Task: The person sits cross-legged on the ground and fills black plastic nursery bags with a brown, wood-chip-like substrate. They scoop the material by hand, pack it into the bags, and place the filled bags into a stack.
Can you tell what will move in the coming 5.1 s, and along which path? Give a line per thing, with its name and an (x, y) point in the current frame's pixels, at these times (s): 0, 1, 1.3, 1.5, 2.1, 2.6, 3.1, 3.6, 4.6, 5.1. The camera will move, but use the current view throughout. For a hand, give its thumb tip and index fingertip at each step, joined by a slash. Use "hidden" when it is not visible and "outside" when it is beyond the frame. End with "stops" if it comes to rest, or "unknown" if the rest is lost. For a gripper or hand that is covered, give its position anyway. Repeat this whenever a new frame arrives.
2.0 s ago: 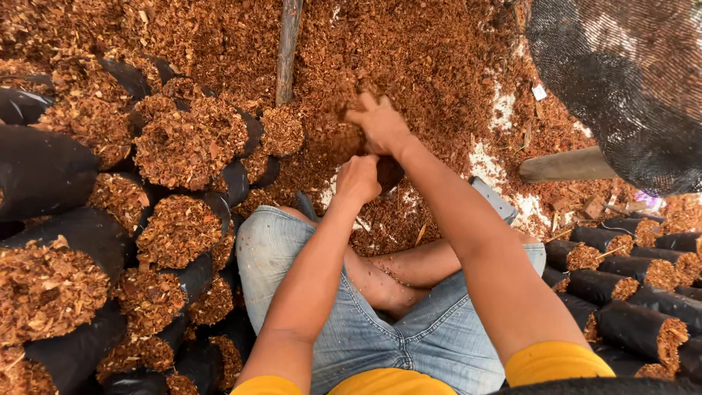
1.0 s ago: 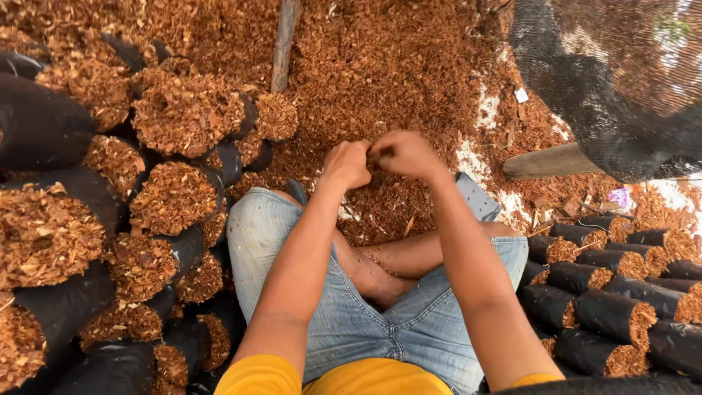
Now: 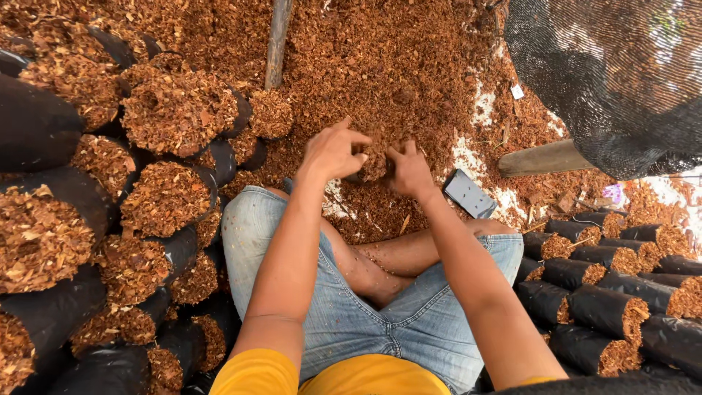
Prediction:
black nursery bag: (371, 162) (372, 162) (376, 165) (375, 166) (371, 163) (378, 178) (404, 210) (508, 295) hidden hidden
bundle of flat black plastic bags: (469, 194) (469, 194) (469, 194) (469, 194) (469, 194) (469, 194) (469, 194) (469, 194) (469, 194) (460, 181)
left hand: (360, 159)/(371, 140) (349, 160)/(350, 145) (358, 168)/(373, 157) (353, 158)/(370, 148) (353, 172)/(350, 138) (379, 146)/(360, 148) (411, 195)/(394, 196) (401, 191)/(409, 192) (378, 201)/(372, 178) (380, 211)/(358, 214)
right hand: (392, 181)/(387, 156) (395, 169)/(397, 140) (379, 200)/(386, 177) (383, 190)/(385, 173) (384, 163)/(390, 149) (364, 200)/(390, 163) (390, 229)/(427, 188) (482, 308)/(518, 284) outside (460, 206)/(478, 179)

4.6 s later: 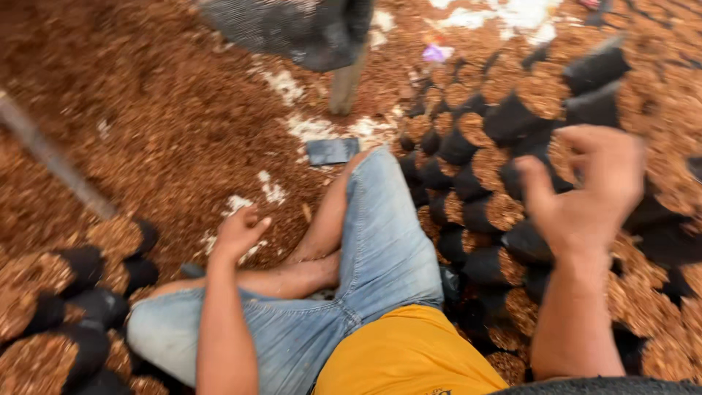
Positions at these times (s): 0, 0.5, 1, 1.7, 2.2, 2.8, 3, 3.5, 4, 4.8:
black nursery bag: hidden hidden hidden hidden hidden hidden hidden hidden (222, 206) (276, 216)
bundle of flat black plastic bags: (331, 151) (333, 151) (320, 129) (267, 180) (255, 214) (281, 201) (276, 210) (271, 200) (306, 135) (310, 129)
left hand: (268, 221)/(255, 209) (280, 225)/(269, 242) (236, 177)/(219, 165) (242, 192)/(243, 207) (189, 181)/(178, 176) (273, 210)/(262, 217) (278, 205)/(275, 215) (270, 200)/(269, 212) (214, 216)/(218, 231) (282, 223)/(283, 220)
right hand: (521, 152)/(561, 133) (346, 168)/(344, 138) (318, 135)/(334, 109) (255, 186)/(263, 167) (262, 210)/(262, 206) (267, 197)/(283, 175) (262, 206)/(260, 197) (263, 220)/(258, 206) (320, 142)/(313, 149) (273, 233)/(279, 228)

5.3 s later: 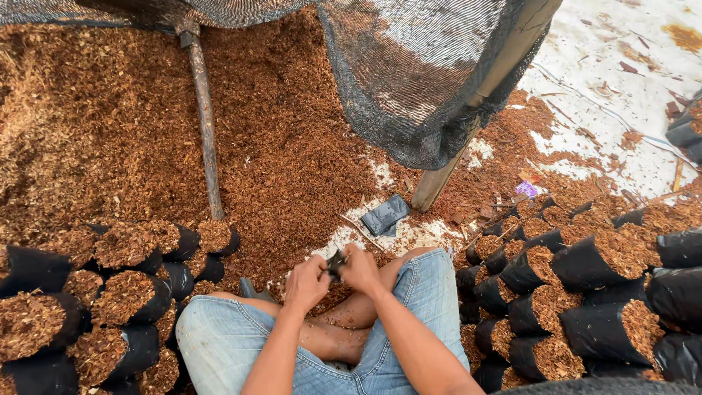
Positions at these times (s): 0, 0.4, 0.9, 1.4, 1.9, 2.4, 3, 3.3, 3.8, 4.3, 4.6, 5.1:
black nursery bag: (335, 263) (331, 258) (333, 243) (329, 250) (330, 257) (324, 267) (318, 259) (325, 266) (323, 266) (328, 261) (327, 262) (302, 257)
left hand: (325, 276)/(326, 272) (318, 266)/(323, 273) (319, 258)/(327, 259) (317, 257)/(323, 250) (313, 246)/(308, 232) (307, 253)/(310, 256) (296, 251)/(299, 255) (305, 255)/(308, 257) (302, 251)/(303, 253) (334, 265)/(323, 249) (328, 273)/(325, 259) (285, 242)/(292, 246)
right hand: (340, 272)/(341, 263) (324, 272)/(326, 274) (330, 265)/(329, 268) (332, 274)/(327, 268) (335, 273)/(340, 276) (335, 276)/(341, 277) (326, 263)/(323, 250) (329, 274)/(322, 264) (323, 267)/(321, 258) (327, 270)/(327, 271) (331, 275)/(329, 270) (329, 251)/(330, 241)

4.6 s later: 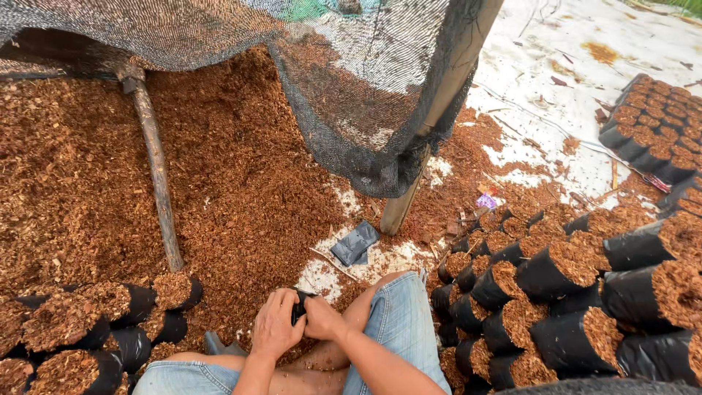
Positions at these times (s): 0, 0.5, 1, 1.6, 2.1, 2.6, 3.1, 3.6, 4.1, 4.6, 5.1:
black nursery bag: (299, 306) (271, 303) (240, 273) (259, 283) (260, 281) (273, 282) (272, 279) (267, 283) (278, 283) (276, 276) (275, 283)
left hand: (301, 318)/(296, 304) (252, 290)/(260, 294) (220, 267)/(219, 268) (248, 285)/(248, 288) (256, 295)/(257, 277) (263, 292)/(262, 278) (266, 284)/(264, 268) (254, 286)/(258, 272) (261, 296)/(267, 285) (271, 289)/(268, 273) (269, 284)/(261, 269)
right hand: (305, 319)/(302, 313) (300, 295)/(300, 284) (245, 312)/(240, 306) (278, 225)/(285, 220) (250, 275)/(249, 265) (213, 237)/(228, 208) (258, 215)/(254, 227) (276, 283)/(278, 276) (272, 256)/(261, 249) (261, 255)/(265, 238) (284, 292)/(279, 266)

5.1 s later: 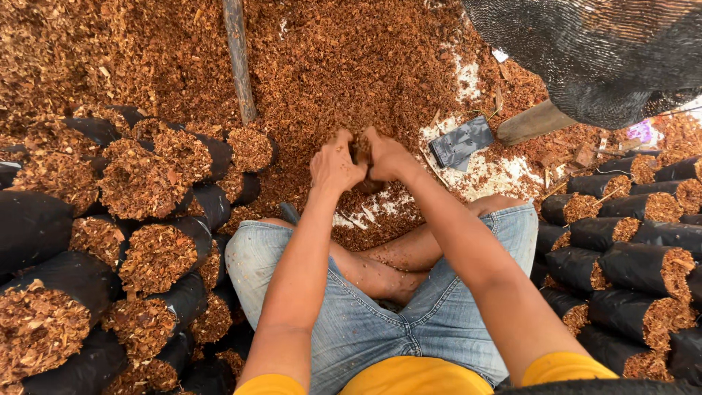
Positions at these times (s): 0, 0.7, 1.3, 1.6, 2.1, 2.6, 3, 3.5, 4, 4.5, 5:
black nursery bag: (364, 167) (371, 174) (372, 176) (374, 177) (375, 176) (376, 179) (376, 175) (372, 175) (380, 197) (412, 228) outside
left hand: (358, 166)/(350, 144) (359, 179)/(358, 190) (367, 174)/(351, 160) (352, 181)/(346, 157) (355, 176)/(360, 161) (364, 195)/(364, 170) (360, 178)/(356, 163) (340, 156)/(330, 155) (361, 189)/(352, 171) (350, 167)/(350, 163) (370, 180)/(372, 176)
right hand: (371, 178)/(367, 143) (376, 152)/(368, 125) (377, 172)/(377, 149) (399, 179)/(378, 131) (385, 178)/(386, 143) (384, 149)/(362, 118) (378, 159)/(371, 146) (409, 163)/(404, 152) (387, 206)/(384, 173) (439, 228)/(425, 206) outside

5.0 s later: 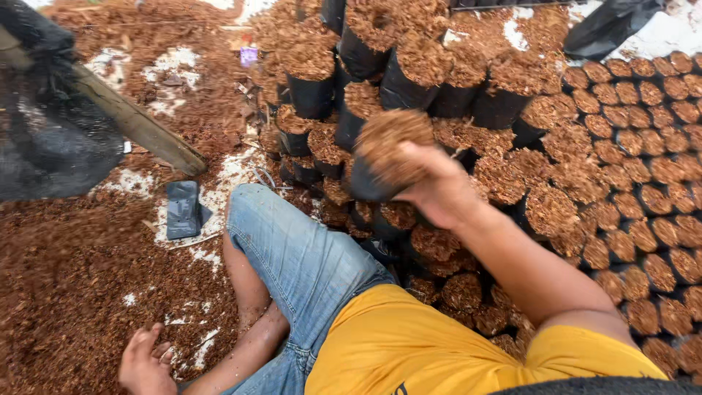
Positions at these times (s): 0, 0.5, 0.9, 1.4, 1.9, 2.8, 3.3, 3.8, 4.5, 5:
black nursery bag: (389, 156) (235, 229) (147, 283) (271, 247) (468, 104) hidden hidden hidden hidden hidden
left hand: (149, 336)/(149, 330) (273, 244)/(189, 228) (161, 305)/(146, 281) (281, 306)/(201, 248) (199, 304)/(138, 293) (198, 325)/(178, 321) (195, 341)/(189, 350) (91, 372)/(75, 373) (126, 343)/(117, 342) (172, 331)/(162, 325)
right hand: (402, 151)/(381, 138) (262, 203)/(237, 204) (199, 319)/(170, 260) (305, 266)/(291, 197) (439, 137)/(485, 77) unknown

